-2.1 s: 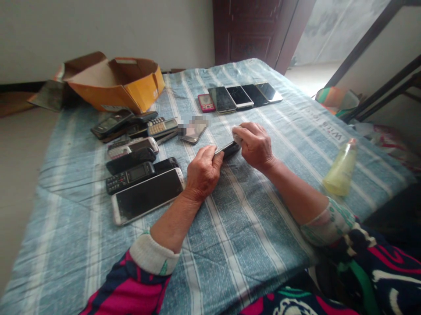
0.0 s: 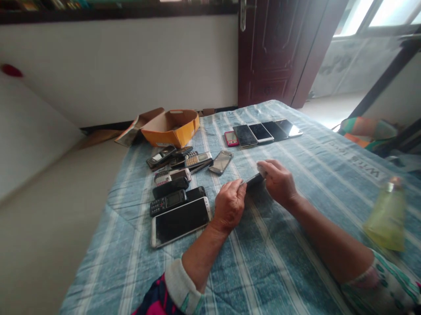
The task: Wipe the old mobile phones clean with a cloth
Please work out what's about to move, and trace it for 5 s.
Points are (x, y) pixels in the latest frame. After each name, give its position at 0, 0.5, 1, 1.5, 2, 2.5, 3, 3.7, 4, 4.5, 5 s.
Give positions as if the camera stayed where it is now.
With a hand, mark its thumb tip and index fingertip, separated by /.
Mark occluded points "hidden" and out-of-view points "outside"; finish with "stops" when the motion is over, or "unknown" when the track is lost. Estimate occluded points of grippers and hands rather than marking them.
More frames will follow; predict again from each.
small white cloth: (262, 170) (267, 166) (249, 182) (254, 180) (263, 171) (262, 172) (261, 170) (263, 172) (263, 171) (263, 172) (268, 169)
left hand: (245, 185)/(245, 181) (245, 184)/(246, 182) (247, 185)/(248, 185) (248, 184)/(248, 185) (248, 184)/(247, 180) (249, 184)/(247, 180) (249, 184)/(248, 179) (246, 182)/(248, 183) (246, 182)/(248, 185) (247, 183)/(250, 188) (246, 183)/(248, 189)
right hand: (269, 172)/(256, 166) (274, 170)/(262, 162) (254, 181)/(244, 178) (259, 177)/(247, 174) (270, 172)/(257, 167) (269, 172)/(255, 170) (267, 170)/(254, 169) (269, 172)/(255, 171) (268, 172)/(255, 170) (269, 172)/(255, 171) (270, 166)/(260, 165)

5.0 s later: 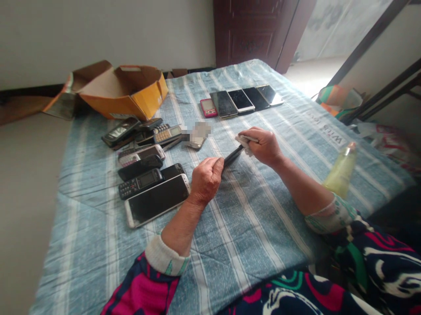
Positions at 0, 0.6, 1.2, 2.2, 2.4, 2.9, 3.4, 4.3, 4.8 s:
black smartphone: (230, 158) (231, 156) (228, 156) (225, 157) (225, 152) (226, 146) (223, 143) (218, 151) (215, 150)
small white cloth: (245, 143) (244, 141) (246, 142) (251, 152) (252, 147) (251, 140) (232, 135) (228, 137) (229, 143)
left hand: (222, 159)/(225, 165) (222, 159)/(225, 165) (216, 157)/(220, 163) (209, 155)/(211, 170) (209, 152)/(213, 166) (211, 147)/(217, 154) (227, 131)/(222, 121) (216, 132)/(218, 127) (211, 135)/(213, 132)
right hand: (248, 140)/(237, 139) (246, 140)/(238, 140) (246, 144)/(237, 144) (244, 152)/(237, 138) (245, 148)/(239, 133) (243, 141)/(235, 126) (225, 138)/(218, 129) (221, 139)/(215, 129) (223, 149)/(224, 145)

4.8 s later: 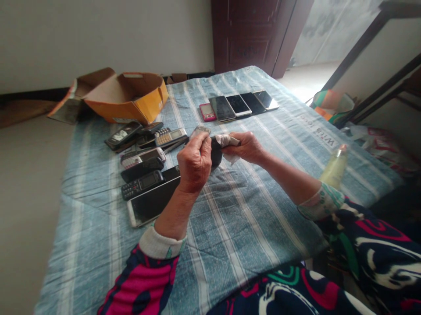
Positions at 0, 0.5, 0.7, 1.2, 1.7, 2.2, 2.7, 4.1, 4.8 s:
black smartphone: (214, 152) (213, 151) (212, 152) (211, 152) (210, 151) (214, 143) (215, 145) (213, 153) (214, 151)
small white cloth: (227, 145) (227, 149) (227, 148) (226, 152) (226, 153) (232, 145) (223, 139) (230, 140) (236, 147)
left hand: (210, 139)/(212, 136) (206, 139)/(209, 138) (204, 138)/(207, 139) (203, 140)/(207, 140) (203, 137)/(207, 140) (207, 132)/(210, 133) (202, 146)/(207, 143) (202, 150)/(206, 151) (201, 150)/(205, 150)
right hand: (221, 151)/(223, 148) (224, 156)/(230, 158) (224, 152)/(224, 153) (230, 158)/(223, 159) (218, 162)/(218, 154) (223, 149)/(227, 145) (229, 140)/(226, 144) (236, 143)/(225, 136) (237, 146)/(231, 148)

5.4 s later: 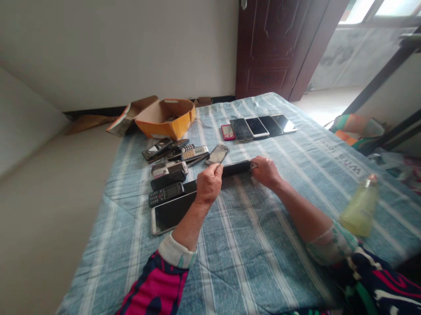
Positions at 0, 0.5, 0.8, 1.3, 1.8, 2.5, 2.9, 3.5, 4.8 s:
black smartphone: (234, 169) (229, 176) (233, 168) (237, 179) (237, 180) (231, 178) (232, 174) (235, 173) (231, 178)
small white cloth: (253, 166) (237, 165) (254, 158) (254, 166) (254, 166) (231, 175) (239, 166) (227, 178) (235, 173)
left hand: (221, 165)/(223, 166) (223, 168)/(226, 170) (222, 167)/(226, 172) (231, 189)/(231, 179) (229, 191)/(231, 170) (231, 183)/(227, 159) (230, 184)/(226, 161) (229, 185)/(226, 164) (234, 188)/(227, 164)
right hand: (255, 166)/(248, 168) (245, 166)/(232, 166) (256, 159)/(248, 156) (256, 162)/(250, 156) (256, 162)/(250, 157) (238, 176)/(228, 177) (245, 166)/(236, 168) (228, 180)/(225, 183) (236, 173)/(230, 172)

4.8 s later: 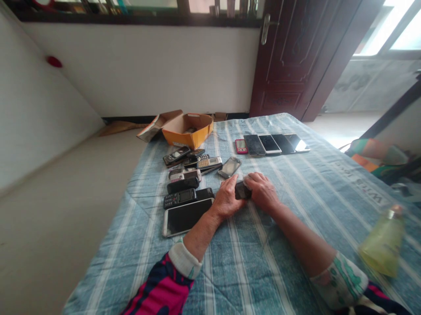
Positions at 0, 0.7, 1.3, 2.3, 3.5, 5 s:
small white cloth: (247, 185) (248, 184) (234, 190) (240, 186) (243, 186) (244, 188)
left hand: (245, 200)/(240, 175) (245, 200)/(232, 193) (238, 203)/(232, 193) (241, 203)/(235, 191) (243, 200)/(240, 189) (244, 196)/(241, 189)
right hand: (248, 186)/(242, 184) (253, 184)/(244, 184) (235, 190)/(231, 192) (244, 184)/(239, 187) (246, 183)/(242, 187) (245, 186)/(242, 190)

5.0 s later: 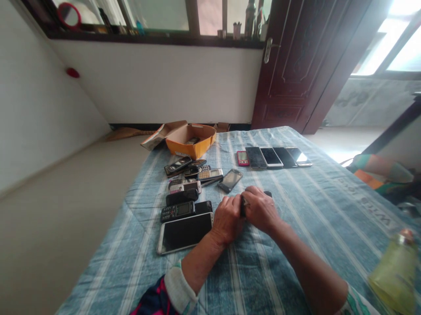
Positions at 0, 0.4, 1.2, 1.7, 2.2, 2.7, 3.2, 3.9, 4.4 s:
small white cloth: (246, 203) (253, 221) (253, 221) (250, 220) (256, 217) (262, 214) (257, 217) (261, 212) (258, 215)
left hand: (246, 211)/(242, 203) (244, 213)/(242, 201) (243, 213)/(243, 200) (238, 212)/(243, 202) (242, 210)/(244, 199) (241, 209)/(244, 195) stops
right hand: (247, 201)/(243, 205) (246, 198)/(242, 205) (249, 198)/(244, 202) (248, 197)/(243, 204) (253, 196)/(249, 203) (260, 194)/(256, 201) (254, 196)/(251, 204) (260, 193)/(256, 200) (256, 193)/(252, 201)

